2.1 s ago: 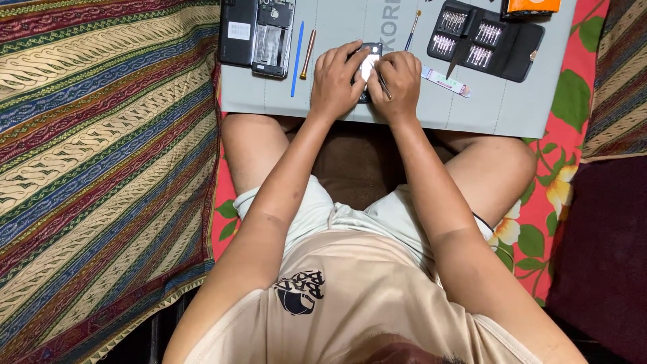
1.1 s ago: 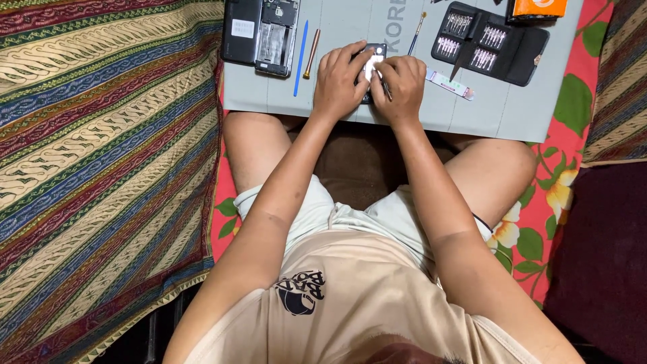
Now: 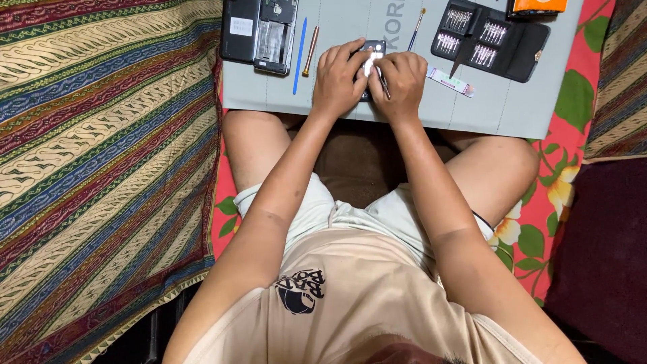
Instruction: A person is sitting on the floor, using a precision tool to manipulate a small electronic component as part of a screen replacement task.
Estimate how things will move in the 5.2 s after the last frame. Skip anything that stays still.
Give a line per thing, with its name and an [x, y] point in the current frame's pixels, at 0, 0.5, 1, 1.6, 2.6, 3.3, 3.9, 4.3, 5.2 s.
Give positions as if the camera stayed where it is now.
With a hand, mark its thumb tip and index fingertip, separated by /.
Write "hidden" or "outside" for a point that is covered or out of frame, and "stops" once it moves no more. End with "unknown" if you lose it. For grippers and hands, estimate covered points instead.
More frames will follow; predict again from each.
left hand: [361, 70]/[369, 50] [362, 72]/[368, 52] [363, 71]/[369, 51] [362, 72]/[359, 32] [362, 72]/[360, 34] [363, 72]/[361, 35] [363, 72]/[361, 35] [362, 72]/[362, 36] [363, 72]/[366, 44]

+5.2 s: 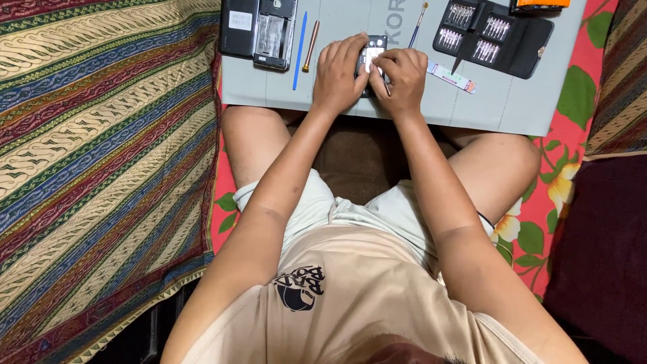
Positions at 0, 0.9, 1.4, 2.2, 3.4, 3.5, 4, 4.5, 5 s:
opened black phone with white panel: [370, 66] [369, 65] [370, 64] [369, 65] [359, 67] [358, 66] stops

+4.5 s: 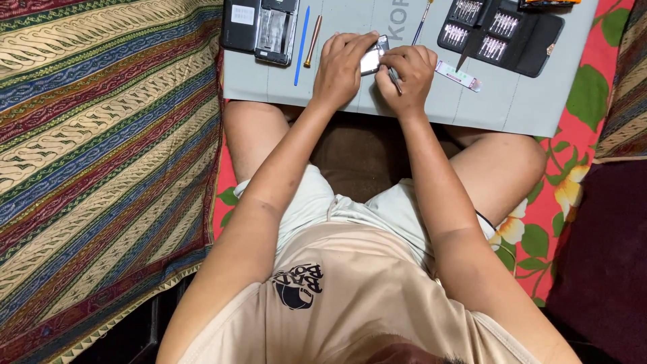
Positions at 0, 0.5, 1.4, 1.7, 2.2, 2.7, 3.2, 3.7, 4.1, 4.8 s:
left hand: [359, 59]/[374, 34] [359, 59]/[373, 34] [362, 55]/[364, 37] [361, 55]/[363, 37] [361, 56]/[363, 38] [371, 72]/[381, 50] stops

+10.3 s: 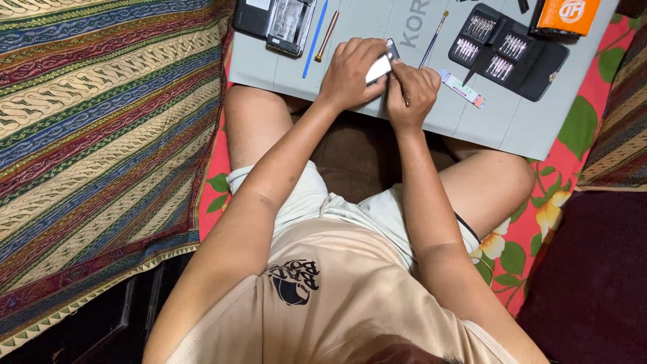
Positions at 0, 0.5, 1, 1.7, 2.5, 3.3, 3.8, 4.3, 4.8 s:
left hand: [384, 74]/[386, 46] [384, 74]/[386, 46] [383, 75]/[386, 47] [383, 76]/[386, 47] [383, 75]/[387, 47] [384, 65]/[388, 45] [383, 60]/[383, 54] stops

